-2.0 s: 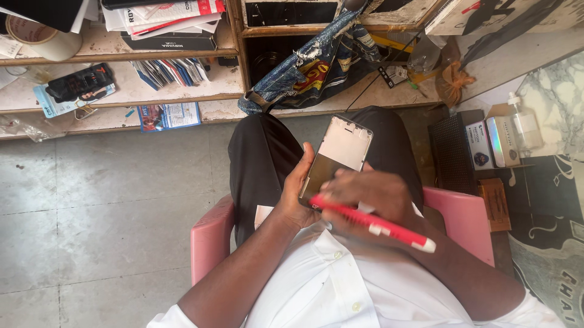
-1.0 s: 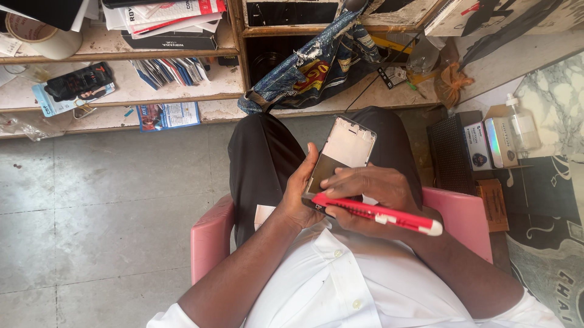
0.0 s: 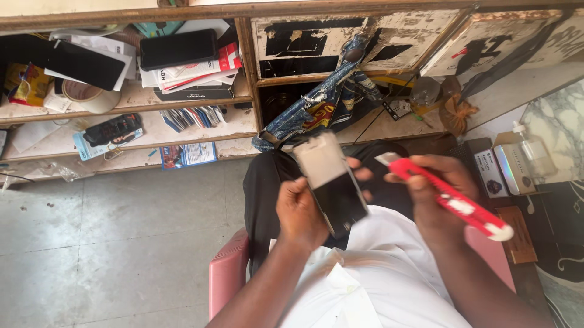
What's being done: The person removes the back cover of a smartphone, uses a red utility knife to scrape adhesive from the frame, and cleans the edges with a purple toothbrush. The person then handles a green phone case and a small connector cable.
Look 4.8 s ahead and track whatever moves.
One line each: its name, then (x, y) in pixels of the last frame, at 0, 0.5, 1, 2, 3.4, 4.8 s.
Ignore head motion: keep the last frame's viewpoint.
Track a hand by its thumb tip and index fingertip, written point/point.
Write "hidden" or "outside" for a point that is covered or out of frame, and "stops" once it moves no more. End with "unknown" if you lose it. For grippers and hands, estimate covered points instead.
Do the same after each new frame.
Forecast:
smartphone frame with silver and black face: (330, 182) (325, 194) (330, 203) (335, 207) (333, 207) (329, 199)
red utility knife: (447, 197) (370, 191) (362, 208) (367, 202) (404, 173) (373, 188)
left hand: (301, 170)/(349, 154) (280, 168)/(327, 156) (282, 169)/(342, 157) (293, 171)/(339, 161) (272, 170)/(343, 156) (282, 168)/(328, 156)
right hand: (413, 178)/(416, 161) (330, 189)/(334, 166) (320, 200)/(328, 182) (327, 187)/(336, 177) (370, 162)/(373, 151) (364, 174)/(363, 142)

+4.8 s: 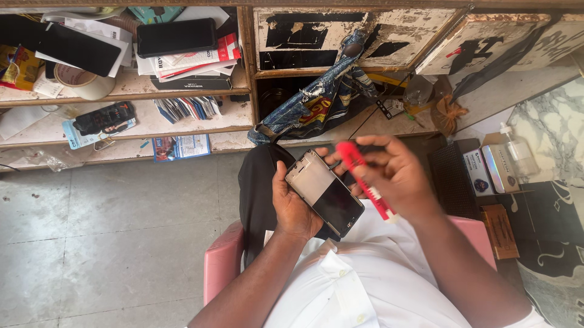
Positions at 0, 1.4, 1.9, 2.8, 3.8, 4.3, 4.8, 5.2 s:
red utility knife: (367, 183) (345, 186) (340, 192) (350, 181) (332, 201) (335, 196) (341, 189) (334, 197)
left hand: (278, 161)/(324, 151) (280, 167)/(323, 157) (275, 167)/(323, 157) (277, 167)/(324, 156) (267, 170)/(324, 157) (270, 170)/(327, 161) stops
right hand: (359, 169)/(359, 138) (332, 183)/(330, 163) (328, 192)/(324, 169) (339, 181)/(338, 163) (321, 202)/(316, 186) (324, 197)/(321, 180) (330, 188)/(329, 170) (323, 198)/(318, 182)

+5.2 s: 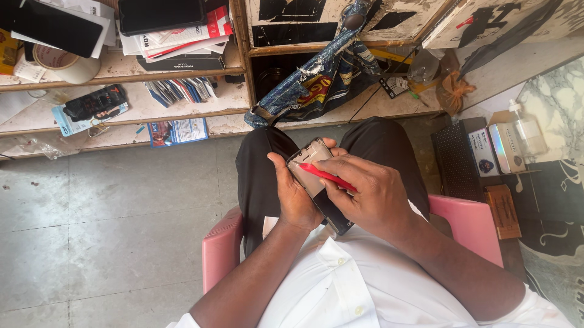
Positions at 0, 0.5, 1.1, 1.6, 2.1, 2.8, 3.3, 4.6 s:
smartphone frame with silver and black face: (323, 187) (324, 188) (326, 192) (321, 188) (330, 199) (335, 202) stops
red utility knife: (334, 180) (326, 181) (344, 182) (400, 154) (356, 189) (339, 173) (338, 180) (329, 173)
left hand: (266, 154)/(328, 146) (268, 153)/(328, 147) (268, 152)/(333, 151) (261, 142)/(324, 121) (261, 154)/(344, 140) (268, 154)/(356, 143) stops
right hand: (323, 181)/(317, 165) (326, 185)/(318, 169) (333, 187)/(328, 163) (401, 139)/(372, 107) (345, 179)/(332, 150) (348, 176)/(330, 154) (344, 182)/(325, 163) (345, 185)/(327, 160)

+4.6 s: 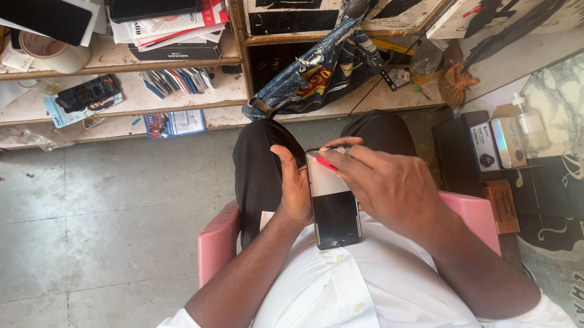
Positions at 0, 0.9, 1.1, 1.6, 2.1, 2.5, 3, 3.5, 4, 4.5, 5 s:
smartphone frame with silver and black face: (333, 197) (333, 199) (334, 198) (327, 179) (329, 184) (337, 188) (329, 188) (329, 183) stops
red utility knife: (328, 166) (322, 163) (328, 156) (347, 159) (342, 167) (358, 149) (339, 172) (346, 155) (346, 162) (347, 162) (349, 155)
left hand: (267, 144)/(354, 140) (269, 148)/(353, 150) (270, 148)/(355, 152) (274, 140)/(322, 119) (279, 141)/(336, 127) (296, 150)/(339, 139) (287, 150)/(333, 141) (283, 146)/(327, 137) stops
right hand: (345, 179)/(328, 153) (347, 177)/(329, 160) (351, 170)/(336, 152) (341, 162)/(338, 139) (329, 166)/(329, 146) (346, 148)/(347, 126) (329, 168)/(329, 148) (335, 156)/(336, 136) (335, 159)/(336, 142) (336, 159)/(335, 141) (341, 155)/(342, 136)

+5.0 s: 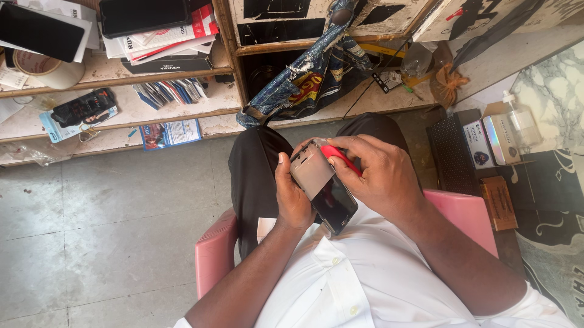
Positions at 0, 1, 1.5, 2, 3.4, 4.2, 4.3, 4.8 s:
smartphone frame with silver and black face: (324, 187) (315, 170) (336, 194) (322, 172) (330, 180) (331, 182) (330, 188) (330, 177)
red utility knife: (342, 159) (375, 167) (369, 160) (336, 169) (402, 176) (313, 182) (316, 176) (325, 195)
left hand: (279, 154)/(317, 144) (262, 145)/(306, 118) (308, 148)/(368, 162) (303, 144)/(346, 152) (317, 148)/(349, 168) (315, 150)/(348, 170) (316, 157)/(348, 170) (308, 148)/(340, 155)
right hand: (334, 159)/(334, 141) (337, 173)/(339, 161) (355, 179)/(355, 164) (335, 172)/(329, 157) (316, 200)/(310, 191) (312, 187)/(312, 176) (315, 180)/(315, 169) (311, 198)/(311, 188)

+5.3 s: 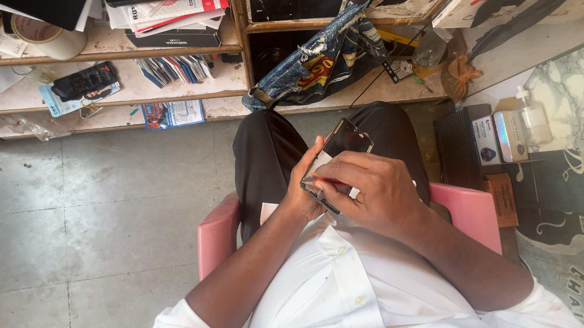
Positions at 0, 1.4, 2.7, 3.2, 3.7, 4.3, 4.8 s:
red utility knife: (328, 180) (328, 185) (367, 133) (375, 135) (378, 127) (339, 146) (374, 129)
left hand: (318, 136)/(348, 136) (310, 138)/(338, 130) (316, 143)/(352, 150) (309, 138)/(354, 137) (317, 143)/(357, 143) (320, 149)/(349, 154) (316, 141)/(355, 143)
right hand: (318, 184)/(317, 174) (317, 188)/(315, 180) (346, 131)/(348, 122) (361, 131)/(360, 118) (367, 124)/(366, 108) (342, 148)/(338, 134) (364, 128)/(363, 111)

